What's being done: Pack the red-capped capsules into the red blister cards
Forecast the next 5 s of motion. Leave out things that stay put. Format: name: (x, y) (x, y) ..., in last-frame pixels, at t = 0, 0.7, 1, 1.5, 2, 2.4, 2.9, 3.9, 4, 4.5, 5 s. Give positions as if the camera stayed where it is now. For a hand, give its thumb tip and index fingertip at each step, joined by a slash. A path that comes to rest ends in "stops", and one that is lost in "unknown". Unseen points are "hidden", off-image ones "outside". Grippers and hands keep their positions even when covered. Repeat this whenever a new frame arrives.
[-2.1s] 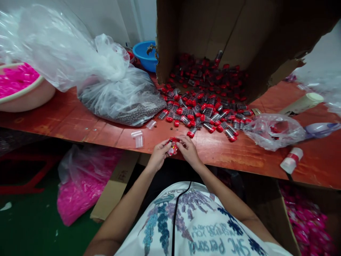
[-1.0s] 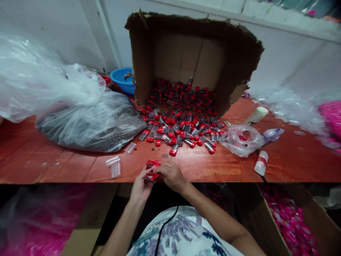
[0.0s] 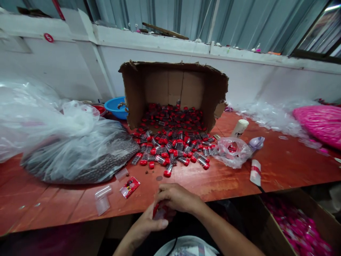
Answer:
stack of red blister cards: (159, 210) (157, 194) (153, 192) (150, 193) (151, 189) (153, 189) (155, 191) (160, 192) (160, 192) (172, 192) (171, 192)
red-capped capsule: (168, 170) (168, 170) (169, 171) (169, 185) (166, 190) (169, 191) (169, 193) (174, 192) (176, 193) (186, 194) (214, 178)
red blister card: hidden hidden hidden hidden hidden (160, 189) (161, 189) (168, 190) (169, 190) (181, 191) (213, 178)
left hand: (167, 220)/(170, 199) (164, 193)/(162, 192) (161, 190)/(158, 189) (155, 186)/(154, 185) (161, 186)/(157, 186) (165, 189)/(161, 186) (167, 193)/(162, 182) (172, 196)/(170, 191) (173, 195)/(170, 190) (183, 196)/(181, 191) (179, 190)/(177, 189)
right hand: (162, 202)/(154, 207) (168, 192)/(167, 194) (173, 178)/(167, 176) (171, 186)/(168, 183) (168, 193)/(169, 189) (169, 192)/(168, 189) (171, 193)/(169, 188) (172, 204)/(173, 186) (173, 205)/(173, 185) (186, 199)/(186, 191) (192, 190)/(192, 184)

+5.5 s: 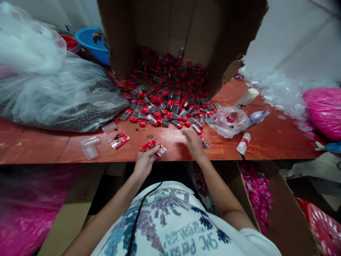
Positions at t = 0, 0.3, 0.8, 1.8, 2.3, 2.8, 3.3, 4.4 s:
stack of red blister cards: (152, 148) (149, 150) (147, 150) (145, 148) (144, 147) (147, 148) (153, 149) (152, 150)
red-capped capsule: (197, 129) (186, 132) (160, 150) (161, 153) (160, 152) (163, 152) (167, 150) (194, 141)
red blister card: hidden hidden hidden (154, 148) (152, 147) (155, 148) (161, 148) (193, 140)
left hand: (160, 147)/(157, 145) (152, 144)/(150, 143) (147, 144)/(146, 142) (149, 144)/(147, 143) (156, 149)/(152, 146) (161, 152)/(158, 148) (165, 154)/(162, 149) (161, 151)/(158, 148)
right hand: (187, 136)/(181, 132) (185, 139)/(184, 130) (160, 155)/(156, 147) (162, 153)/(159, 149) (164, 154)/(161, 147) (165, 153)/(164, 149) (165, 157)/(165, 144) (164, 151)/(161, 145)

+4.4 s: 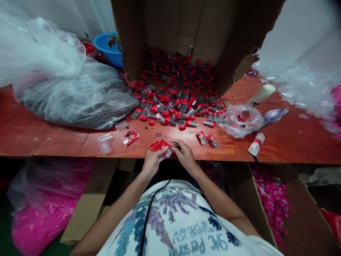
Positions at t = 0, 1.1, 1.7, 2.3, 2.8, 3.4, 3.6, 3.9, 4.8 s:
stack of red blister cards: (160, 148) (150, 150) (148, 146) (151, 144) (153, 147) (150, 143) (153, 145) (154, 144) (158, 148)
red-capped capsule: (182, 124) (165, 146) (165, 151) (166, 150) (167, 151) (164, 150) (167, 149) (169, 150) (171, 151)
left hand: (169, 149)/(166, 146) (155, 142)/(152, 142) (157, 143)/(153, 143) (164, 149)/(159, 138) (165, 150)/(158, 142) (162, 149)/(158, 145) (165, 149)/(161, 145) (166, 149)/(162, 144) (168, 151)/(167, 148)
right hand: (172, 149)/(169, 143) (170, 150)/(166, 145) (169, 152)/(165, 149) (171, 153)/(167, 149) (169, 155)/(166, 150) (169, 150)/(165, 147) (170, 152)/(167, 147) (173, 151)/(169, 147) (171, 157)/(169, 144)

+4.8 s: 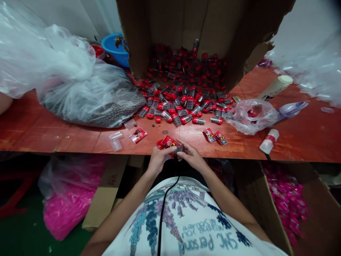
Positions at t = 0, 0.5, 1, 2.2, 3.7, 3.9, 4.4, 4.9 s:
stack of red blister cards: (166, 144) (173, 148) (175, 147) (175, 149) (170, 142) (169, 139) (166, 140) (166, 138)
red-capped capsule: (178, 147) (183, 148) (184, 148) (186, 150) (204, 140) stops
red blister card: (174, 144) (180, 146) (181, 146) (182, 148) (204, 139) stops
red-capped capsule: (199, 122) (199, 122) (199, 122) (199, 122) (199, 122) (198, 120) (186, 134) (184, 138)
left hand: (176, 148)/(174, 144) (183, 150)/(181, 148) (184, 149)/(183, 148) (183, 149)/(177, 142) (175, 139)/(174, 136) (173, 137)/(171, 135) (169, 134)/(168, 133) (170, 133)/(167, 133)
right hand: (178, 153)/(176, 140) (184, 153)/(183, 148) (185, 153)/(184, 146) (184, 155)/(185, 145) (182, 136)/(178, 132) (196, 125)/(192, 120) (187, 137)/(186, 130) (184, 142)/(184, 134)

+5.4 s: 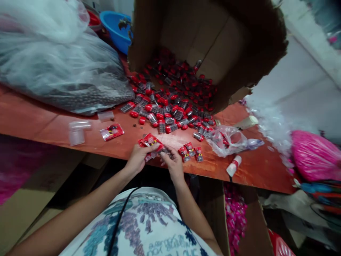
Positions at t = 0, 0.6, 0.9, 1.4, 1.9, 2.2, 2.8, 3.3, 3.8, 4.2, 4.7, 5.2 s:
stack of red blister cards: (150, 144) (151, 145) (151, 145) (154, 151) (152, 153) (146, 148) (138, 145) (137, 145) (136, 141) (139, 143) (142, 147) (142, 147)
red-capped capsule: (166, 151) (166, 151) (165, 150) (162, 154) (178, 148) (177, 152) stops
red blister card: (158, 146) (158, 146) (158, 145) (158, 151) (177, 147) (177, 151) stops
red-capped capsule: (161, 127) (161, 127) (161, 127) (161, 127) (161, 127) (161, 127) (161, 128) (157, 144) (154, 150) (155, 152) (156, 154) (156, 155)
left hand: (159, 145)/(156, 143) (162, 150)/(159, 145) (161, 152)/(160, 148) (163, 157)/(162, 153) (160, 154)/(157, 148) (154, 149)/(152, 145) (146, 140)/(142, 140) (143, 139)/(141, 138) (147, 141)/(144, 137) (152, 147)/(148, 137) (155, 155)/(151, 139) (155, 153)/(150, 139)
right hand: (162, 154)/(164, 147) (163, 156)/(164, 150) (165, 154)/(165, 148) (161, 159)/(162, 149) (171, 156)/(172, 150) (158, 151)/(155, 143) (158, 133)/(161, 126) (160, 150)/(160, 143) (159, 155)/(157, 148) (159, 157)/(158, 148) (161, 161)/(159, 152) (162, 162)/(161, 152)

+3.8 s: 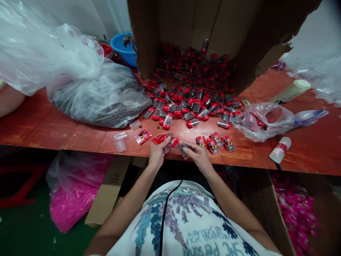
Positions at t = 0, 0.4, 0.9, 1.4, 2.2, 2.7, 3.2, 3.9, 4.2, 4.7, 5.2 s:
stack of red blister cards: (161, 140) (164, 141) (167, 145) (167, 144) (168, 144) (170, 147) (170, 145) (168, 147) (168, 149) (172, 150) (173, 153)
red-capped capsule: (180, 145) (181, 146) (182, 149) (183, 150) (184, 151) (184, 155) (185, 152) (188, 147) (196, 152) (196, 145) (196, 144)
left hand: (171, 138)/(167, 135) (176, 143)/(171, 135) (180, 150)/(173, 136) (179, 148)/(173, 136) (177, 144)/(173, 137) (180, 146)/(176, 143) (180, 148)/(177, 146) (172, 144)/(171, 144) (175, 145)/(172, 145) (180, 148)/(177, 146) (183, 154)/(177, 152)
right hand: (184, 149)/(181, 143) (185, 151)/(182, 143) (187, 154)/(184, 147) (189, 155)/(185, 146) (189, 157)/(186, 149) (187, 157)/(183, 151) (191, 155)/(187, 149) (192, 152)/(191, 147) (186, 158)/(192, 152) (185, 148)/(188, 147) (187, 149)/(189, 148)

